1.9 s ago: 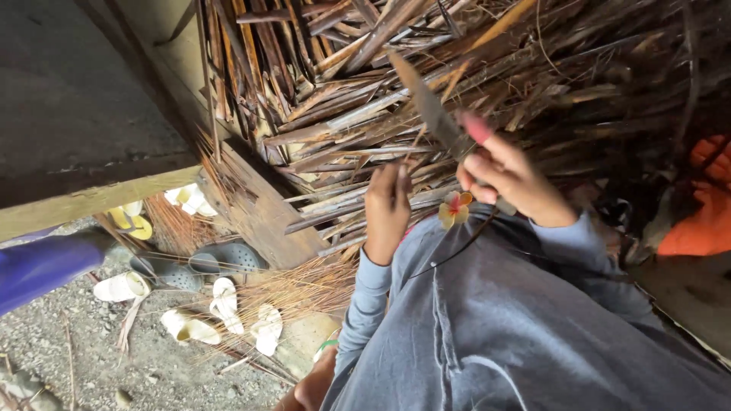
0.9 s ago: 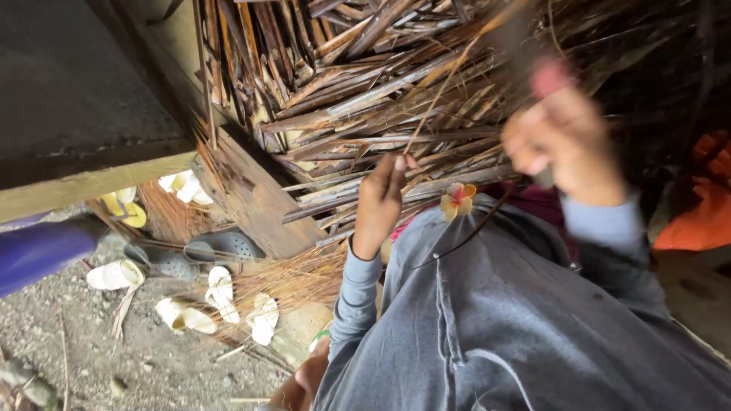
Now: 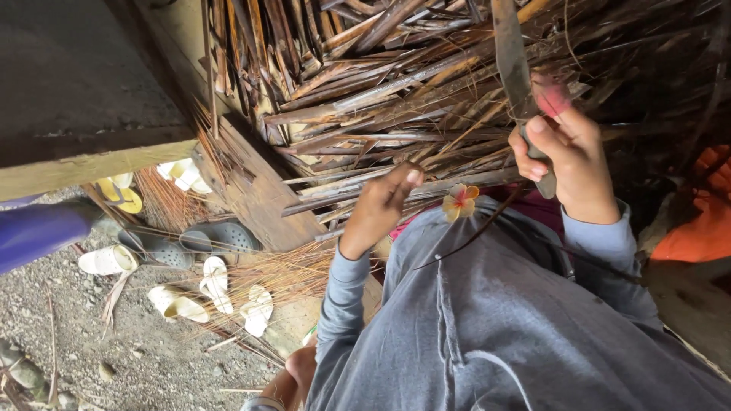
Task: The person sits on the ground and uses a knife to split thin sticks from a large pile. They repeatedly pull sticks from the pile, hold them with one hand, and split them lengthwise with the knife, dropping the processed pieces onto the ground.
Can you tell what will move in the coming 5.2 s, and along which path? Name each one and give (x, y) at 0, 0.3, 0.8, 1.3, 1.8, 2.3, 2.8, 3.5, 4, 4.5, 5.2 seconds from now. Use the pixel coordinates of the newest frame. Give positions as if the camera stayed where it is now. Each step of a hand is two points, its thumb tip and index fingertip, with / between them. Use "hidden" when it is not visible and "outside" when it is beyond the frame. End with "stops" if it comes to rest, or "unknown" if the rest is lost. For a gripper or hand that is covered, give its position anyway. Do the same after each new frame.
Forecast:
knife: (520, 91) (674, 135) (628, 59) (640, 76) (598, 72) (568, 83) (481, 136) (464, 137) (492, 85) (431, 122) (506, 85)
thin palm midrib stick: (485, 116) (365, 188) hidden hidden hidden hidden hidden hidden hidden hidden hidden
mottled brown palm leaflet stick: hidden hidden hidden (289, 8) outside (2, 76) (468, 30) (564, 55) (530, 72) (517, 81) (482, 119)
left hand: (406, 182)/(419, 186) (285, 215)/(300, 209) (277, 227)/(278, 227) (320, 51)/(307, 58) (273, 21)/(286, 44) (141, 190)/(133, 149) (405, 128)/(412, 119) (426, 155)/(437, 139) (399, 177)/(406, 167) (372, 181)/(382, 169) (294, 205)/(306, 196)
right hand: (542, 116)/(544, 66) (718, 94)/(705, 94) (631, 71)/(637, 53) (626, 100)/(638, 85) (584, 100)/(594, 85) (558, 113)/(573, 81) (510, 179)/(500, 119) (486, 155)/(491, 173) (503, 122)/(497, 125) (463, 158)/(451, 138) (511, 130)/(506, 103)

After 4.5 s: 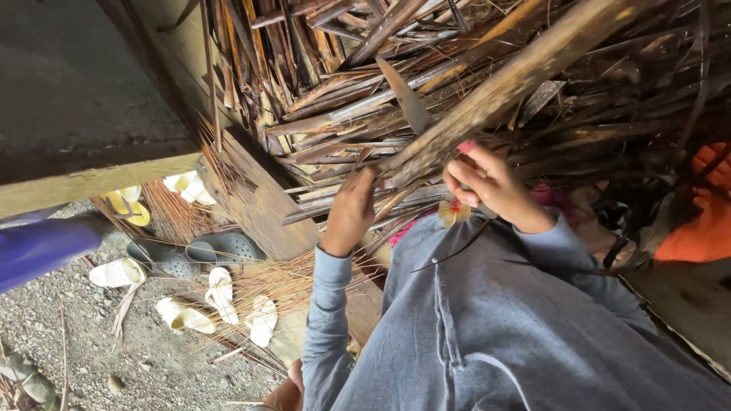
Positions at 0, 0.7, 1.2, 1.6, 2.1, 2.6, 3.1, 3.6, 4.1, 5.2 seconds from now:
knife: (425, 128) (497, 90) (603, 76) (631, 120) (657, 159) (451, 148) (441, 136) (495, 103) (463, 112) (505, 96)
mottled brown palm leaflet stick: (508, 86) (478, 124) (481, 138) (241, 146) (354, 64) (478, 78) (494, 83) (511, 85) (494, 86) (486, 99)
left hand: (370, 188)/(379, 176) (296, 213)/(307, 204) (277, 218)/(279, 208) (248, 231)/(248, 214) (370, 156)/(374, 156) (428, 162)/(434, 168) (410, 176)/(418, 158) (389, 186)/(392, 161) (382, 186)/(394, 162) (350, 199)/(363, 174)
right hand: (457, 163)/(446, 144) (504, 133)/(498, 108) (605, 101)/(621, 61) unknown

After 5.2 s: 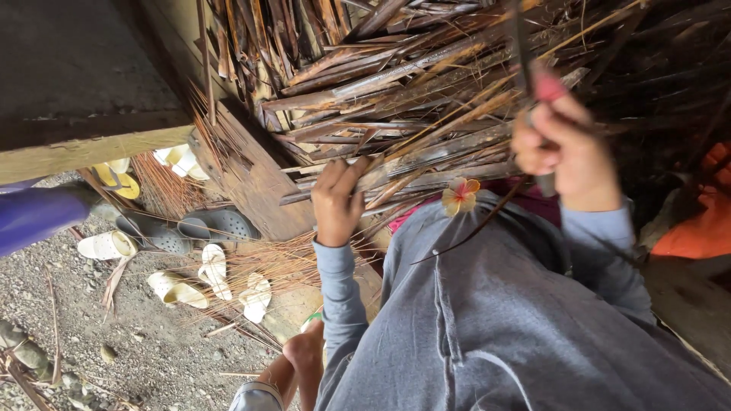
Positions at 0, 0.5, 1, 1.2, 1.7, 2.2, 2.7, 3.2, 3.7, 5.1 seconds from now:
knife: (527, 82) (437, 128) (586, 63) (559, 72) (450, 129) (497, 100) (437, 138) (456, 118) (460, 111) (506, 89)
mottled brown palm leaflet stick: (503, 83) (520, 80) (502, 97) (495, 89) (550, 74) (528, 84) (517, 71) (504, 74) (496, 70) (520, 81)
left hand: (351, 184)/(366, 158) (356, 176)/(369, 156) (342, 187)/(344, 180) (373, 174)/(372, 155) (427, 142)/(433, 139) (397, 158)/(404, 159) (407, 149)/(416, 152) (410, 156)/(421, 157) (395, 159)/(402, 155) (392, 167)/(400, 158)
right hand: (536, 119)/(521, 67) (465, 156)/(453, 114) (590, 88)/(600, 31) (563, 97)/(568, 42) (475, 168)/(467, 120) (515, 138)/(509, 86) (464, 174)/(450, 124) (488, 155)/(468, 108) (493, 155)/(486, 91) (518, 135)/(500, 86)

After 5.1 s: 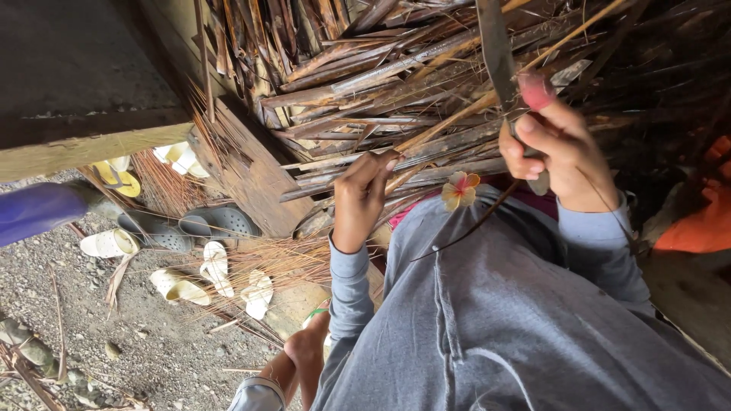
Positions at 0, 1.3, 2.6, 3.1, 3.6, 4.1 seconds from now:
knife: (505, 82) (491, 87) (637, 50) (437, 125) (426, 136) (517, 71)
mottled brown palm leaflet stick: (520, 74) (513, 67) (495, 84) (443, 51) (506, 68) (499, 84)
left hand: (390, 163)/(398, 153) (429, 146)/(438, 150) (339, 188)/(345, 184) (378, 145)/(384, 146) (409, 154)/(419, 152) (394, 175)/(404, 173)
right hand: (518, 129)/(500, 79) (506, 134)/(494, 82) (648, 37)/(647, 16) (470, 153)/(468, 94) (456, 164)/(433, 132) (530, 118)/(515, 70)

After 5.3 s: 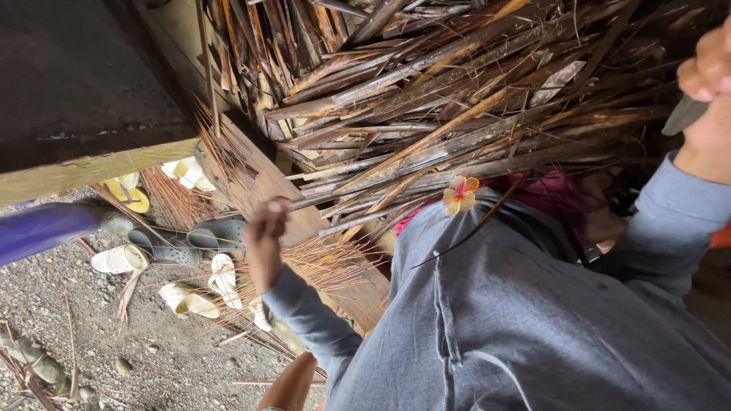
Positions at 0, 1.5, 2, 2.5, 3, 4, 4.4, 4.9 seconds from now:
knife: hidden (446, 115) (443, 126) (497, 75) (649, 82) (471, 82) (569, 52) (473, 77)
mottled brown palm leaflet stick: (480, 120) (471, 73) (474, 71) (486, 86) (369, 86) (449, 103) (386, 100) (448, 95)
left hand: (280, 212)/(290, 212) (430, 152)/(444, 141) (433, 154)/(448, 142) (428, 166)/(435, 162) (355, 171)/(356, 158) (388, 171)/(404, 153) (352, 177)/(359, 165) (382, 170)/(392, 149)

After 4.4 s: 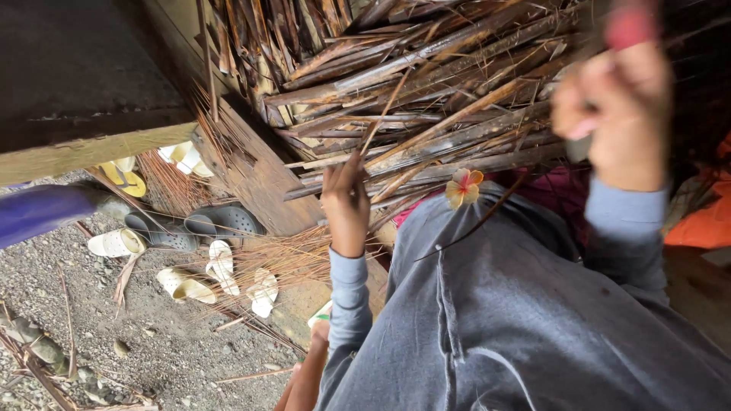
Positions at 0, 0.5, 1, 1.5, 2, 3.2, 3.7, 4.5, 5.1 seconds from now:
knife: (588, 57) (487, 78) (421, 137) (480, 82) hidden (612, 17) (556, 57) (537, 67) (413, 157)
mottled brown palm leaflet stick: (394, 97) (459, 95) (461, 76) (478, 88) (381, 185) hidden hidden hidden hidden
orange-brown palm leaflet stick: hidden hidden hidden hidden hidden hidden outside outside (486, 53)
left hand: (357, 174)/(364, 163) (388, 168)/(399, 148) (403, 167)/(414, 165) (407, 173)/(421, 166) (293, 223)/(312, 211) (271, 175)/(271, 175) outside (357, 63)/(360, 56) (395, 158)/(408, 151)
right hand: (595, 66)/(602, 7) (503, 115)/(495, 62) (458, 170)/(436, 117) (500, 122)/(484, 93) unknown

